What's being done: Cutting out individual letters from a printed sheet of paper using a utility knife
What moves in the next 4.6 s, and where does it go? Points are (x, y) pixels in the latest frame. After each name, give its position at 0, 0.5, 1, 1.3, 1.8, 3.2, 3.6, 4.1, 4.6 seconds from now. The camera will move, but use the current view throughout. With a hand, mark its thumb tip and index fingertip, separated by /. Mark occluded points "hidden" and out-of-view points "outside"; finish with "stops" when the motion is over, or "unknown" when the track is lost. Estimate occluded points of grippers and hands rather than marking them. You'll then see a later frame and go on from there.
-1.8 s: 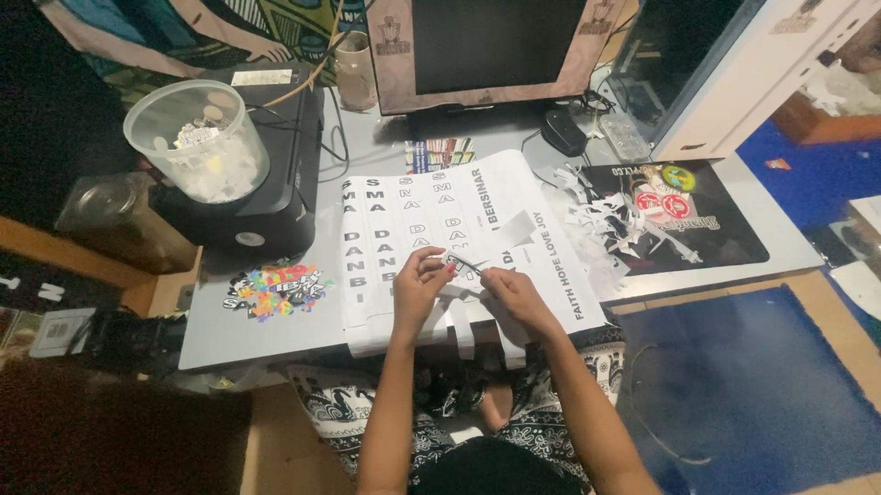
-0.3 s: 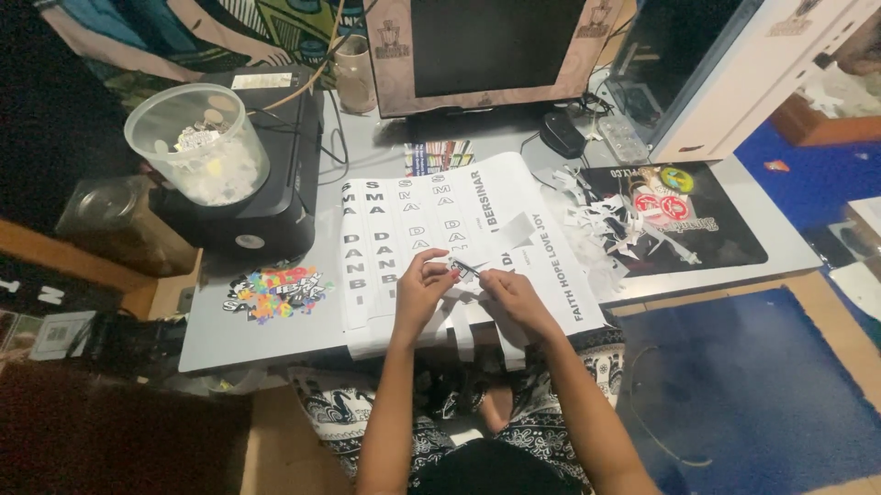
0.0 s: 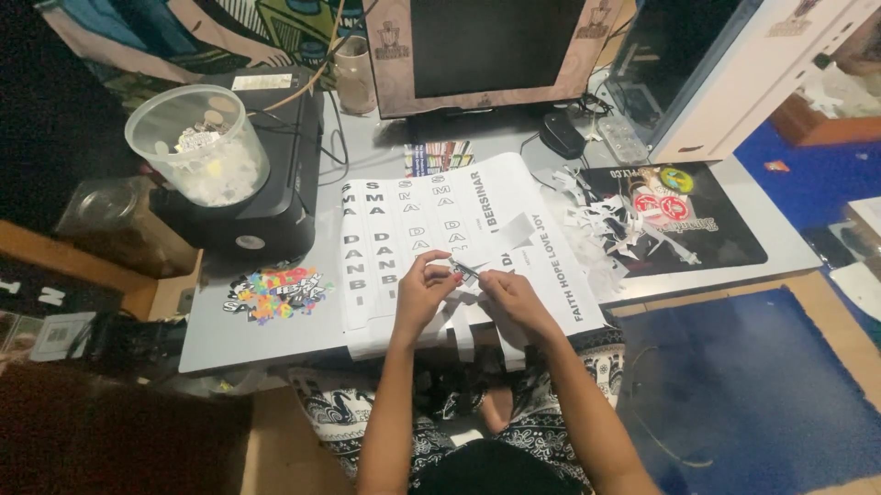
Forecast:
left hand: (461, 277)/(446, 258) (460, 277)/(445, 257) (453, 272)/(441, 255) (455, 274)/(440, 256) (452, 271)/(439, 255) (452, 270)/(434, 253) (448, 267)/(431, 250) (445, 264)/(430, 250) (460, 275)/(451, 267)

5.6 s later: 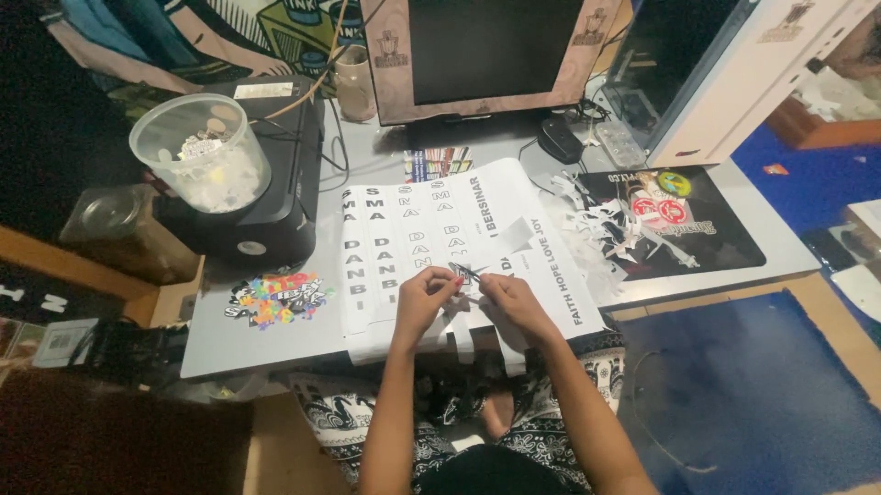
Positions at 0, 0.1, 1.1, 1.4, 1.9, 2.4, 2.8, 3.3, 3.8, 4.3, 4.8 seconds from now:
left hand: (461, 282)/(457, 280) (460, 282)/(456, 279) (452, 276)/(443, 264) stops

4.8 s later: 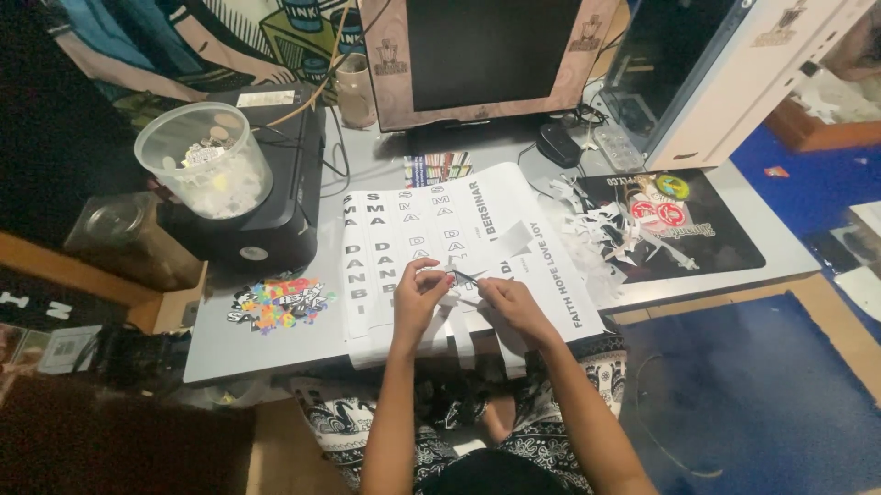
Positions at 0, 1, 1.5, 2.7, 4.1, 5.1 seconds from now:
small metal scissors: (472, 281) (473, 280) (473, 280) (477, 272) (482, 271) (489, 267)
small cut-out paper letter: hidden hidden hidden (444, 276) (291, 291) hidden
left hand: (453, 279)/(437, 266) (451, 278)/(435, 264) (455, 280)/(436, 265) (455, 280)/(439, 266) (305, 285)/(300, 283) (456, 287)/(438, 268)
right hand: (481, 281)/(489, 307) (478, 283)/(488, 310) (479, 282)/(488, 310) (483, 276)/(486, 303) (493, 270)/(492, 297) (501, 268)/(492, 294)

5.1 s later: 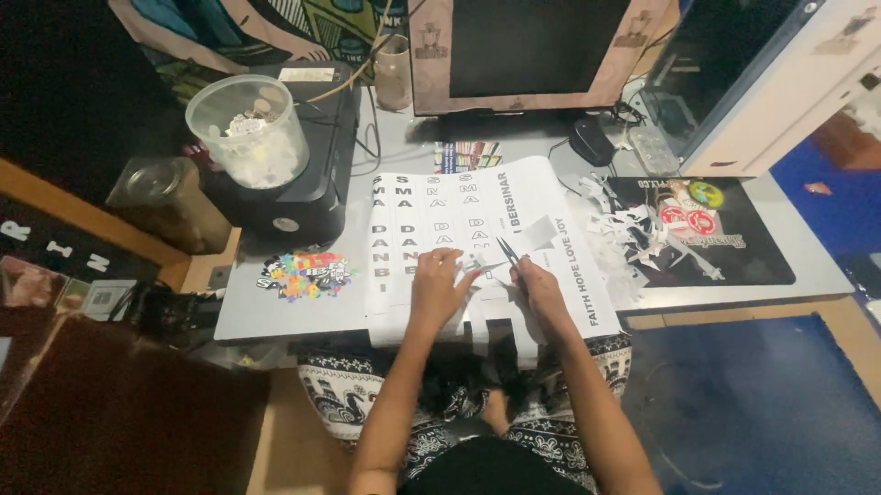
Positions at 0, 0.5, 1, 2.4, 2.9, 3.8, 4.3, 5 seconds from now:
small metal scissors: (512, 257) (508, 258) (532, 259) (497, 277) (500, 269) stops
paper strip with outlined letters: (505, 260) (492, 243) (501, 259) (475, 243) (490, 253) (496, 254) (495, 253) (502, 259)
left hand: (477, 273)/(462, 254) (474, 253)/(469, 248) (493, 268)/(492, 269) (462, 254)/(451, 241) (481, 266)/(467, 248) (483, 267)/(472, 251) (482, 268)/(471, 252) (489, 276)/(480, 258)
right hand: (525, 259)/(513, 284) (522, 262)/(512, 286) (509, 268)/(515, 280) (498, 275)/(500, 294) (510, 268)/(504, 300) (511, 271)/(504, 293) (508, 273)/(508, 299) (508, 271)/(509, 300)

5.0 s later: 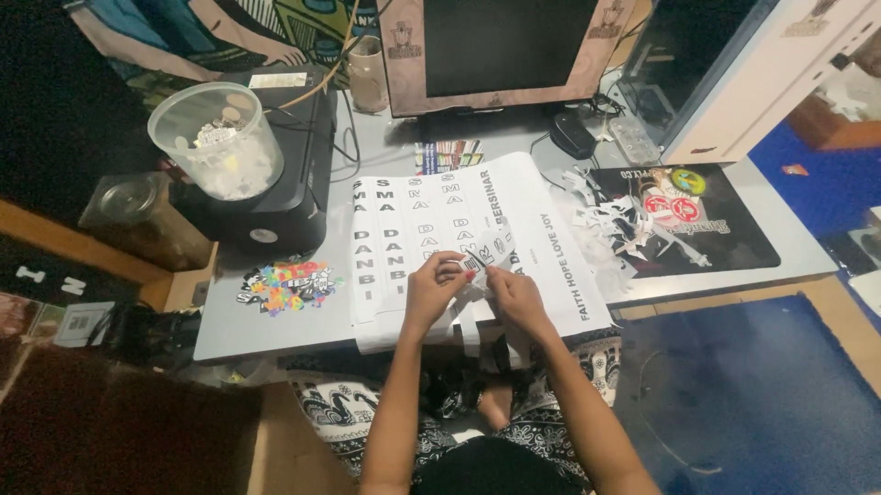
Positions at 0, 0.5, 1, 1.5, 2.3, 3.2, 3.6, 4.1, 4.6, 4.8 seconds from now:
left hand: (472, 275)/(463, 258) (456, 261)/(445, 248) (463, 266)/(452, 251) (462, 266)/(452, 251) (465, 270)/(455, 252) (469, 270)/(456, 251) (471, 272)/(459, 251) (461, 267)/(452, 250) (456, 263)/(444, 246) (457, 263)/(444, 246)

